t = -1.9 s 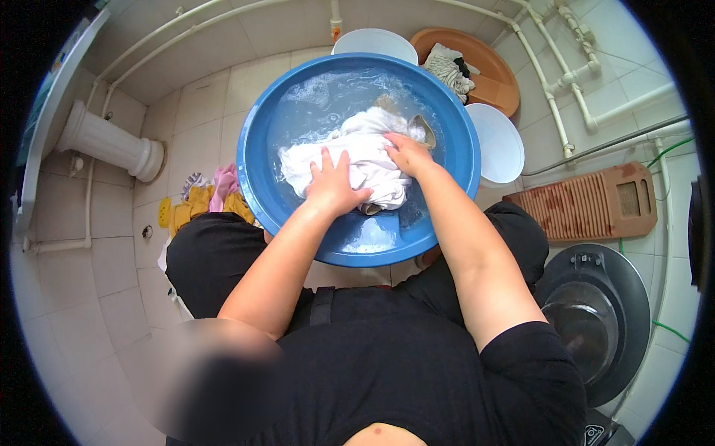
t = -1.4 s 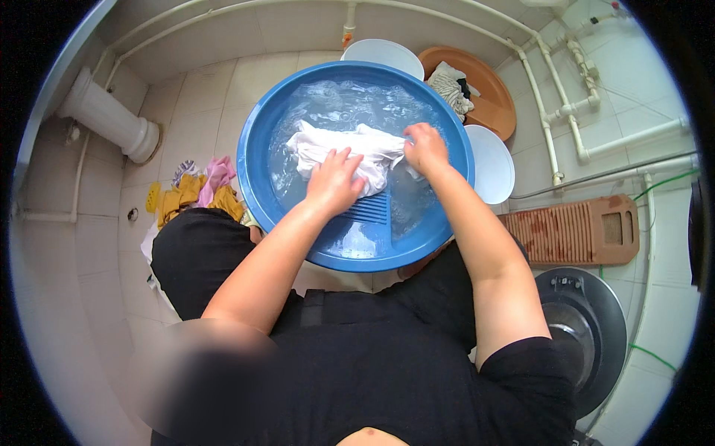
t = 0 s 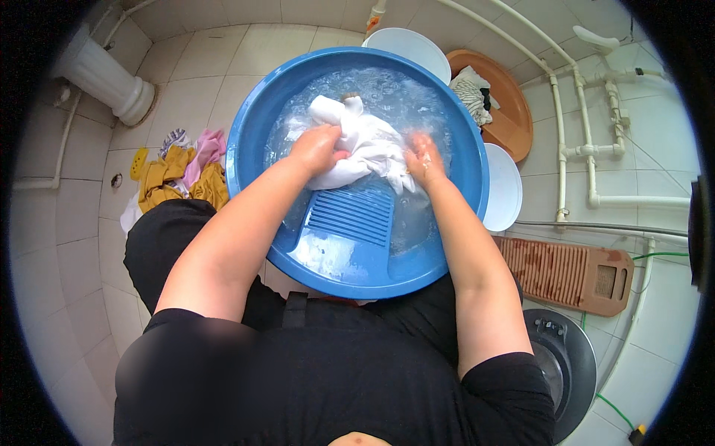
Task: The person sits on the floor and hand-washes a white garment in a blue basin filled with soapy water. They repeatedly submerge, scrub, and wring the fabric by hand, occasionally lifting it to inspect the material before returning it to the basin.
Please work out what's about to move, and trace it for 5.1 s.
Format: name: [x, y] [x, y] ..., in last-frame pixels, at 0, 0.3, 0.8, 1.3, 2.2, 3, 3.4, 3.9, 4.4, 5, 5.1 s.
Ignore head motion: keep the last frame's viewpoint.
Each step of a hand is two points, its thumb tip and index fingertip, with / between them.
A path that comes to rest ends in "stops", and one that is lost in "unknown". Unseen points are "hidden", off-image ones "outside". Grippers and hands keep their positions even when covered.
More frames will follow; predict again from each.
white garment with tan trim: [360, 143] [359, 161] [347, 172] [341, 190] [358, 161] [346, 188] [375, 152] [377, 144] [405, 149] [359, 145] [361, 146]
left hand: [346, 155]/[333, 141] [344, 177]/[332, 156] [320, 127]/[348, 133] [349, 147]/[360, 157] [349, 136]/[356, 129] [346, 137]/[361, 144] [354, 165]/[341, 134] [319, 118]/[322, 115] [356, 145]/[344, 121] [341, 169]/[339, 139] [336, 163]/[337, 139]
right hand: [402, 151]/[412, 137] [400, 176]/[405, 154] [366, 169]/[366, 149] [348, 165]/[358, 179] [382, 143]/[387, 140] [352, 150]/[359, 157] [400, 149]/[405, 126] [399, 157]/[401, 137] [446, 114]/[439, 109] [392, 158]/[412, 141] [397, 155]/[408, 150]

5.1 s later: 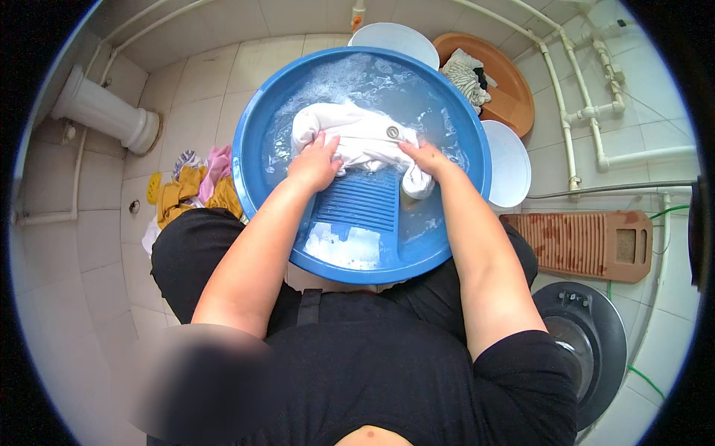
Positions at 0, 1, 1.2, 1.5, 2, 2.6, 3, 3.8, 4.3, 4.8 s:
white garment with tan trim: [360, 140] [366, 173] [364, 168] [368, 179] [369, 170] [371, 168] [360, 160] [389, 162] [375, 168] [352, 170]
left hand: [337, 160]/[335, 138] [337, 159]/[323, 158] [335, 155]/[318, 128] [337, 149]/[321, 147] [319, 116]/[346, 121] [366, 121]/[374, 131] [321, 110]/[340, 105] [326, 126]/[340, 132] [356, 170]/[337, 165] [328, 117]/[355, 129]
right hand: [396, 144]/[408, 138] [404, 141]/[405, 139] [392, 145]/[391, 132] [401, 149]/[414, 156] [334, 138]/[337, 132] [363, 127]/[358, 137] [376, 145]/[381, 128] [333, 147]/[339, 147] [384, 117]/[385, 115] [337, 140]/[336, 140]

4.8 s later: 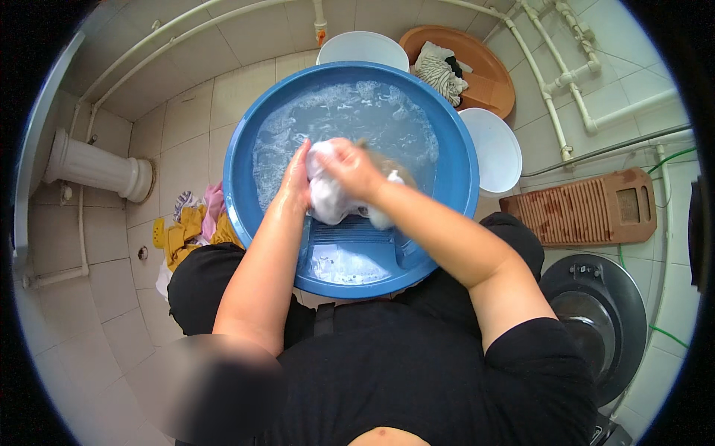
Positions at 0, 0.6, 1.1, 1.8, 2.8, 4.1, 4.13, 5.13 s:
white garment with tan trim: [341, 187] [352, 187] [341, 175] [347, 186] [350, 176] [350, 172] [348, 170] [317, 184]
left hand: [308, 140]/[336, 146] [313, 159]/[331, 157] [297, 156]/[297, 157] [307, 148]/[332, 146] [306, 149]/[311, 147] [301, 165]/[291, 162] [296, 171]/[284, 165] [317, 156]/[334, 155]
right hand: [319, 161]/[318, 161] [310, 183]/[318, 182] [370, 156]/[384, 152] [307, 192]/[317, 177] [370, 158]/[382, 143] [390, 118]/[398, 113] [392, 120]/[400, 113] [313, 202]/[319, 189]

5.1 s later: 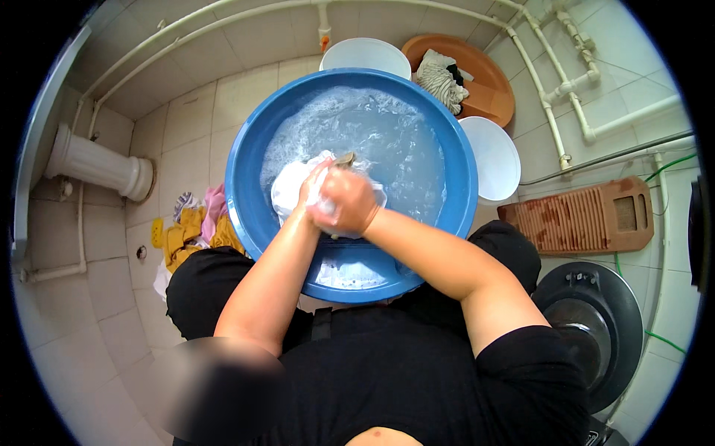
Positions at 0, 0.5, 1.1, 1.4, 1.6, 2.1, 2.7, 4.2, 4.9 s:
white garment with tan trim: [318, 190] [327, 197] [334, 181] [314, 185] [331, 195] [358, 171] [347, 173] [349, 183] [360, 187]
left hand: [319, 162]/[335, 161] [325, 156]/[346, 157] [332, 166]/[341, 154] [310, 158]/[329, 164] [324, 159]/[344, 161] [334, 149]/[331, 129] [325, 189]/[300, 166] [319, 154]/[334, 152] [347, 166]/[367, 167]
right hand: [314, 207]/[320, 194] [333, 164]/[345, 156] [358, 160]/[357, 151] [305, 218]/[312, 211] [340, 156]/[347, 164] [408, 143]/[415, 145] [371, 172]/[391, 167] [325, 217]/[329, 204] [385, 142]/[398, 140]

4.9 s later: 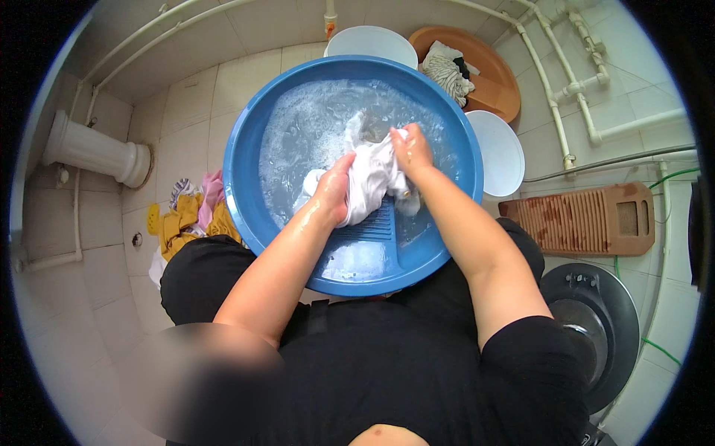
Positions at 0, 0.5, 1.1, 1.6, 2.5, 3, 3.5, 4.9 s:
white garment with tan trim: [364, 176] [349, 173] [354, 178] [359, 172] [352, 180] [360, 176] [360, 199] [356, 185]
left hand: [352, 154]/[372, 157] [327, 155]/[331, 147] [341, 156]/[353, 157] [338, 150]/[357, 148] [341, 154]/[354, 154] [357, 163]/[367, 165] [364, 198]/[351, 208] [308, 134]/[330, 135]
right hand: [392, 132]/[405, 131] [366, 149]/[376, 136] [339, 162]/[350, 161] [386, 145]/[401, 146] [342, 147]/[352, 155] [377, 134]/[390, 137] [403, 183]/[402, 173] [364, 149]/[365, 132]

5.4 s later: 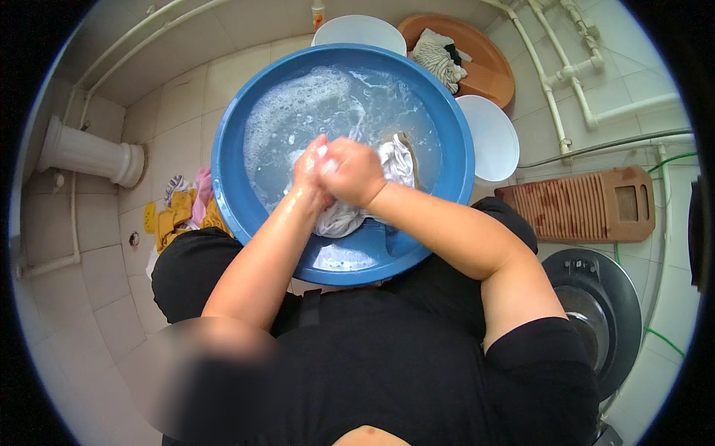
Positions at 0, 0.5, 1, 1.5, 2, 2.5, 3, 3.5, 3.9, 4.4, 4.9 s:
white garment with tan trim: [355, 192] [356, 175] [350, 191] [357, 184] [332, 171] [334, 171] [325, 178] [322, 183] [349, 172] [328, 177] [325, 179]
left hand: [320, 134]/[328, 145] [320, 141]/[318, 136] [306, 138]/[321, 131] [331, 134]/[357, 139] [308, 170]/[291, 163] [329, 171]/[316, 165] [297, 130]/[319, 128] [303, 135]/[328, 142] [334, 147]/[333, 138] [310, 141]/[328, 145] [314, 148]/[328, 152]
right hand: [321, 164]/[326, 163] [376, 128]/[383, 128] [323, 152]/[323, 146] [343, 121]/[353, 129] [380, 153]/[392, 134] [380, 160]/[386, 125] [319, 167]/[318, 144] [309, 184]/[322, 172] [381, 138]/[396, 142] [311, 187]/[322, 177] [302, 196]/[311, 184]

